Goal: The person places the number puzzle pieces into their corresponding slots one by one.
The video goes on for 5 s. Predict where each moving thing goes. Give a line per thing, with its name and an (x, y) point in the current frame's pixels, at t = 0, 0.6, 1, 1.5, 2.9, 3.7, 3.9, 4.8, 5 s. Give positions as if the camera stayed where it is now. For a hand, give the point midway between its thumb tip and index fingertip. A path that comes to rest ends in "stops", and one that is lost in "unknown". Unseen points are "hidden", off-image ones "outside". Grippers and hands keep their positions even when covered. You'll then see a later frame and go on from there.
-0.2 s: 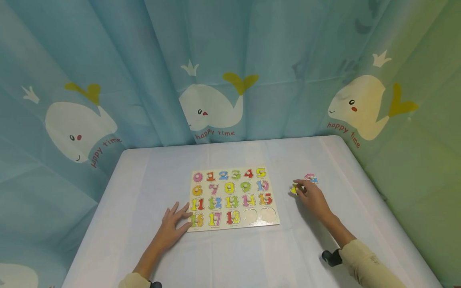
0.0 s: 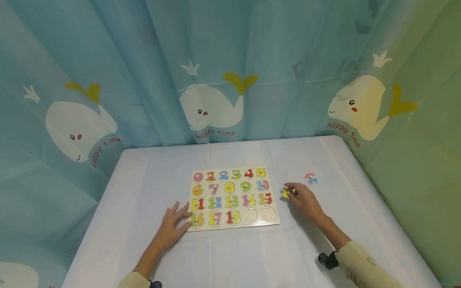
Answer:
yellow and green number 19 puzzle piece: (287, 193) (262, 216) (254, 216) stops
blue and pink number 20 puzzle piece: (311, 178) (311, 178) (311, 178) (311, 178) (311, 178) (309, 180) (309, 179) (298, 180) (290, 184)
right hand: (287, 191) (261, 214) (253, 215) (251, 215) (310, 172) (311, 175) (311, 175) (299, 176) (290, 180)

